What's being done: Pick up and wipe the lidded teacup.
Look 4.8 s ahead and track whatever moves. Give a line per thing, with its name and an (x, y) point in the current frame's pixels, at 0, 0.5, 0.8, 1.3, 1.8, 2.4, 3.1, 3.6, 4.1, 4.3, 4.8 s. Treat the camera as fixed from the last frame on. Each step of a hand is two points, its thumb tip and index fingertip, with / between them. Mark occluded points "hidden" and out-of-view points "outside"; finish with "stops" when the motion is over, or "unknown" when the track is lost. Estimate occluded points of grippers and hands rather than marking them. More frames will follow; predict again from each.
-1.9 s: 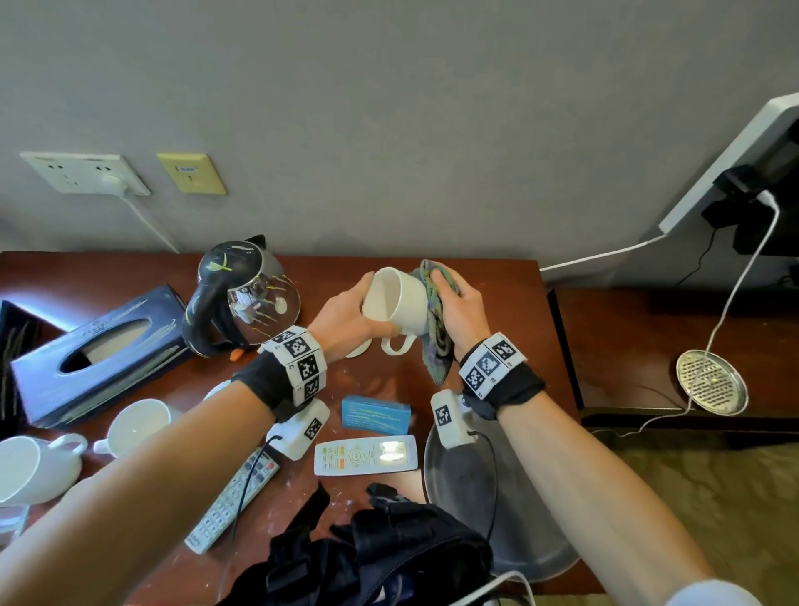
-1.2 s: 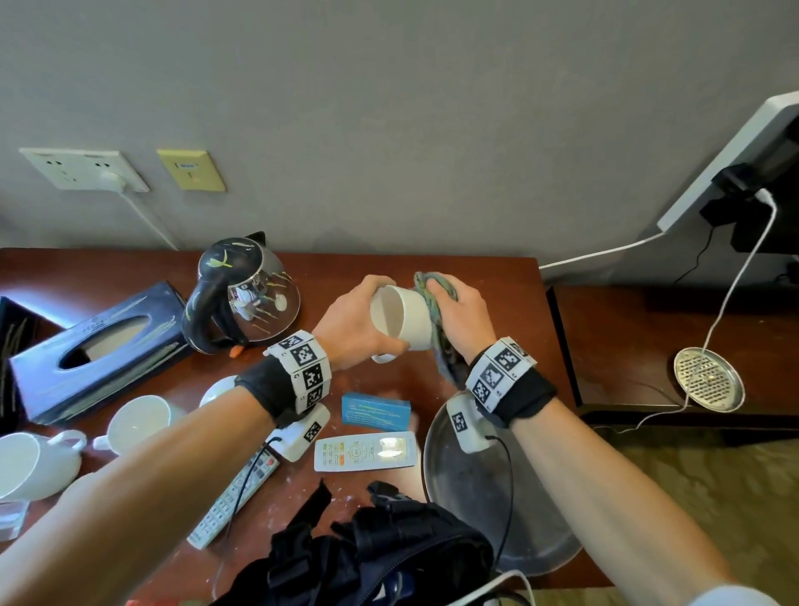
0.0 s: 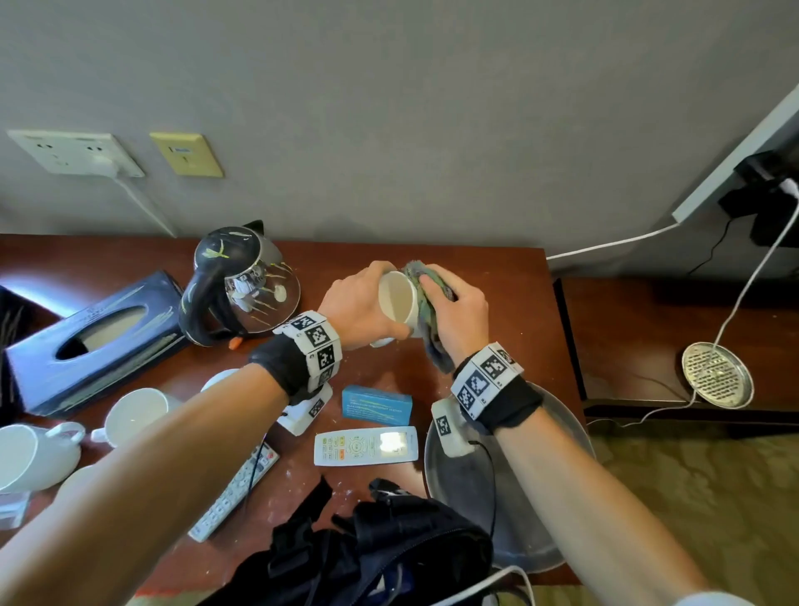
white ceramic teacup: (399, 301) (409, 316) (427, 310) (424, 315) (419, 337) (423, 340) (422, 345) stops
white teacup lid with knob: (353, 319) (353, 319) (353, 319) (353, 319) (353, 319) (353, 319) (365, 310) (355, 324) (406, 309) (428, 328) (430, 336)
grey-green cleaning cloth: (429, 312) (439, 323) (456, 319) (459, 324) (479, 342) (442, 343) (462, 347) (454, 330) (468, 333) (477, 352) (480, 366)
left hand: (411, 332)/(393, 270) (425, 321)/(399, 284) (439, 315)/(416, 279) (433, 333)/(414, 282) (429, 353)/(415, 298) (428, 357)/(416, 307) (387, 322)/(368, 296) (346, 321)/(344, 314) (402, 296)/(394, 293) (426, 314)/(417, 308) (425, 359)/(427, 322)
right hand: (428, 277)/(426, 266) (438, 291)/(437, 282) (462, 282)/(453, 280) (464, 285)/(459, 308) (482, 304)/(476, 307) (433, 308)/(432, 318) (458, 316)/(456, 327) (442, 318)/(455, 306) (465, 315)/(467, 307) (473, 326)/(472, 322) (475, 340)/(479, 338)

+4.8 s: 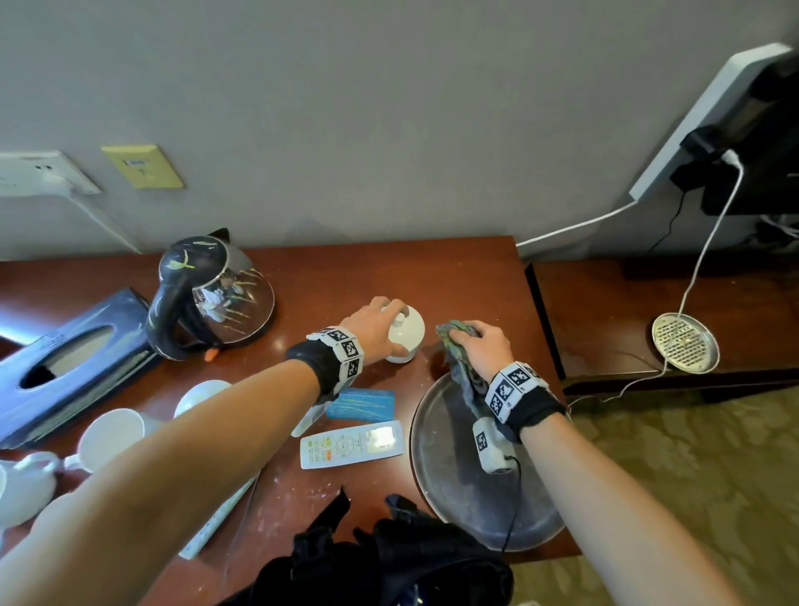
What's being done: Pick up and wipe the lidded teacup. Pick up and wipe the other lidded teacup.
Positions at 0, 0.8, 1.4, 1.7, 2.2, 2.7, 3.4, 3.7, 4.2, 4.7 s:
white ceramic teacup: (402, 345) (415, 327) (451, 273) (462, 265) (455, 260) stops
white teacup lid with knob: (406, 329) (420, 308) (460, 252) (468, 245) (460, 245) stops
white ceramic teacup: hidden hidden hidden hidden hidden hidden (206, 433) (211, 431) (262, 393) (313, 353)
stained white teacup lid with knob: (202, 399) (202, 399) (202, 399) (202, 399) (202, 399) (202, 405) (202, 414) (206, 413) (258, 374) (310, 339)
grey-green cleaning cloth: (458, 354) (474, 329) (509, 300) (517, 304) (479, 310) (383, 359) (289, 401) (282, 401) (305, 343) (343, 317)
left hand: (403, 352)/(403, 315) (416, 340)/(414, 298) (458, 281)/(453, 246) (466, 273)/(464, 237) (424, 285)/(418, 243) (320, 343)/(309, 305) (212, 445)/(189, 382) (219, 448)/(186, 389) (273, 404)/(242, 361) (326, 365)/(296, 323)
right hand: (451, 329)/(455, 327) (471, 303)/(472, 301) (511, 270)/(514, 271) (522, 273)/(523, 274) (483, 281)/(481, 279) (380, 328)/(386, 322) (276, 368)/(282, 361) (270, 370)/(275, 363) (289, 311)/(296, 303) (322, 299)/(324, 292)

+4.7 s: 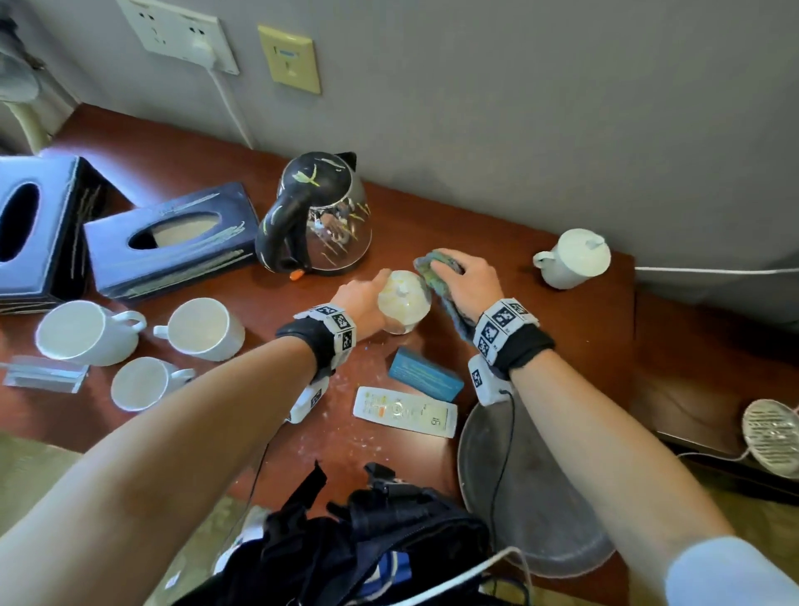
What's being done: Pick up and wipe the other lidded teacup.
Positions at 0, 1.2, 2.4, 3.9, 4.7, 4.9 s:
stained white teacup lid with knob: (403, 297) (391, 286) (411, 279) (405, 273) (400, 281) (399, 274)
grey-green cleaning cloth: (442, 287) (430, 296) (442, 304) (438, 300) (433, 301) (442, 302)
left hand: (408, 329)/(390, 274) (393, 321)/(382, 277) (384, 317)/(390, 271) (400, 326)/(402, 265) (409, 323)/(401, 270) (412, 321)/(399, 268)
right hand: (430, 262)/(430, 254) (424, 266)/(426, 254) (447, 275)/(444, 262) (436, 269)/(436, 258) (434, 269)/(430, 259) (445, 269)/(446, 258)

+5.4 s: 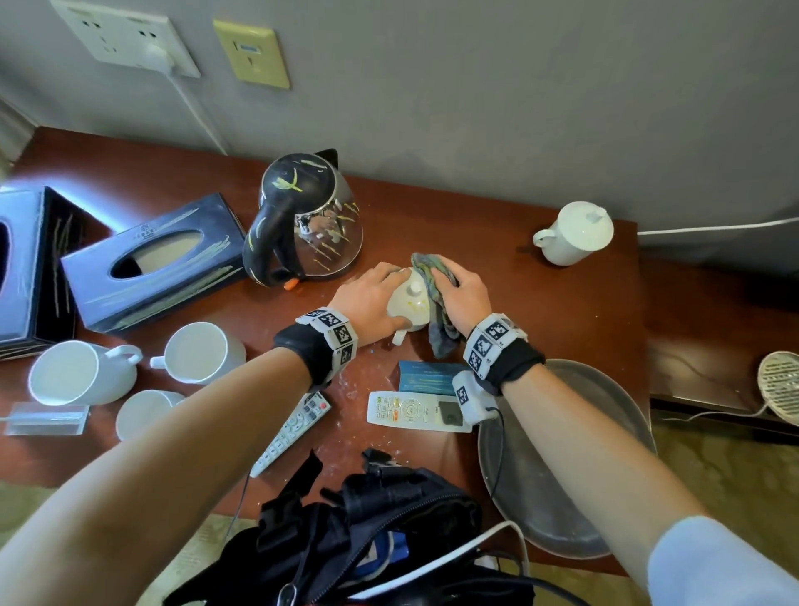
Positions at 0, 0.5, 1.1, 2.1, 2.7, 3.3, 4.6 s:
stained white teacup lid with knob: (411, 297) (412, 296) (415, 301) (414, 300) (417, 299) (417, 300) (349, 332)
left hand: (410, 320)/(405, 267) (412, 325)/(403, 271) (417, 332)/(412, 268) (421, 327)/(406, 273) (423, 327)/(406, 272) (422, 324)/(406, 268) (344, 333)/(339, 320)
right hand: (434, 270)/(429, 254) (436, 263)/(434, 251) (443, 278)/(441, 263) (439, 273)/(429, 261) (439, 277)/(438, 262) (427, 262)/(422, 256) (441, 283)/(441, 266)

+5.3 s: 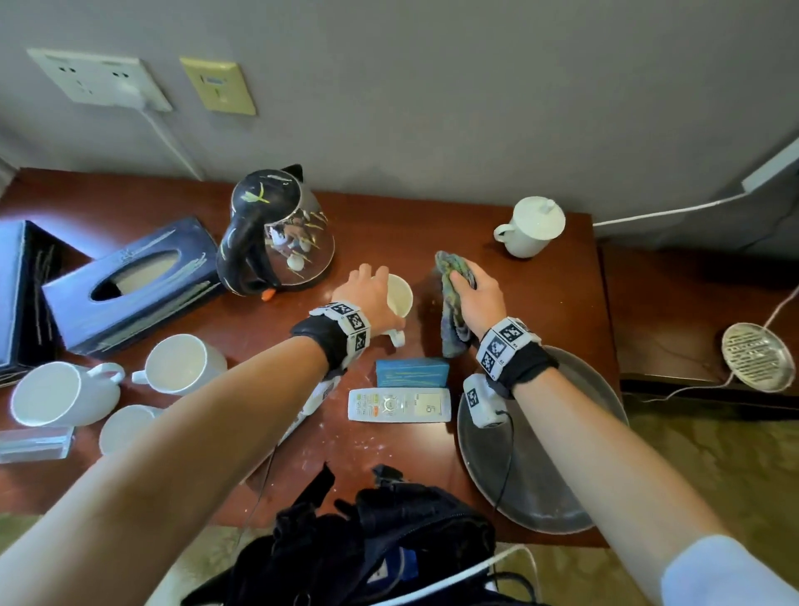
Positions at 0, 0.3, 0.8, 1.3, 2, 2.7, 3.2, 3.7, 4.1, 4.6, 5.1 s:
white ceramic teacup: (395, 300) (418, 303) (406, 301) (407, 302) (401, 310) (406, 315) (397, 296) (402, 295) (407, 295) (408, 289) (407, 298)
grey-green cleaning cloth: (452, 300) (464, 297) (434, 300) (434, 300) (415, 293) (433, 309) (417, 288) (422, 290) (432, 300) stops
left hand: (405, 323)/(385, 273) (412, 325)/(399, 276) (408, 312)/(388, 272) (405, 317)/(391, 276) (408, 324)/(385, 282) (410, 329)/(393, 293) (404, 313)/(391, 260) (411, 309)/(391, 271) (411, 315)/(396, 272) (417, 299)/(386, 255) (406, 320)/(393, 272)
right hand: (454, 272)/(455, 259) (466, 268)/(466, 255) (432, 274)/(428, 269) (432, 274)/(426, 273) (416, 290)/(413, 274) (426, 286)/(419, 281) (415, 278)/(413, 259) (417, 273)/(413, 259) (431, 273)/(425, 268) (438, 273)/(438, 264) (431, 274)/(428, 265)

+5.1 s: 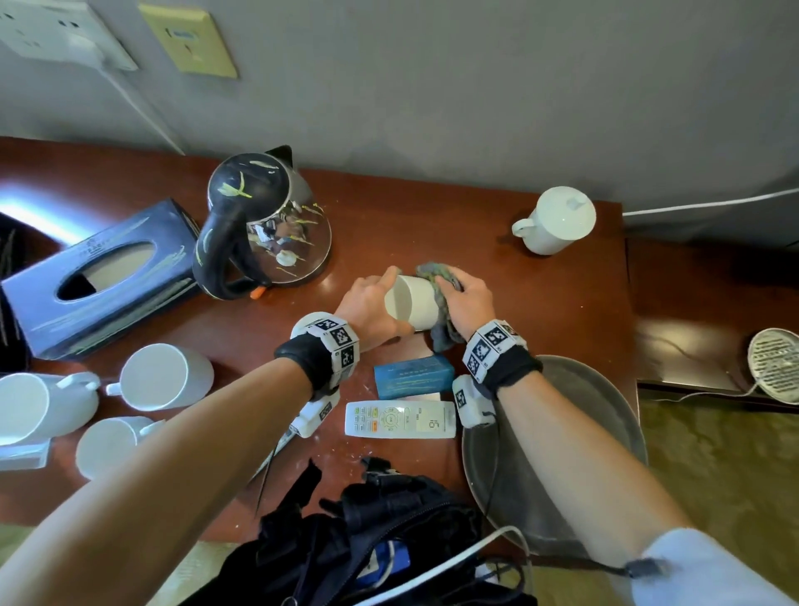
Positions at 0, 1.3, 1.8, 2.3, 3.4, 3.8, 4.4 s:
grey-green cleaning cloth: (442, 304) (436, 306) (443, 304) (439, 288) (440, 290) (461, 290) (453, 282)
left hand: (411, 329)/(397, 272) (418, 328)/(389, 283) (424, 310)/(396, 272) (423, 314)/(401, 271) (425, 320)/(408, 266) (425, 318)/(421, 268) (421, 334)/(412, 275)
right hand: (440, 277)/(437, 265) (429, 282)/(423, 275) (440, 278)/(447, 257) (432, 276)/(428, 258) (438, 279)/(437, 265) (461, 263)/(459, 254) (456, 258)/(449, 255)

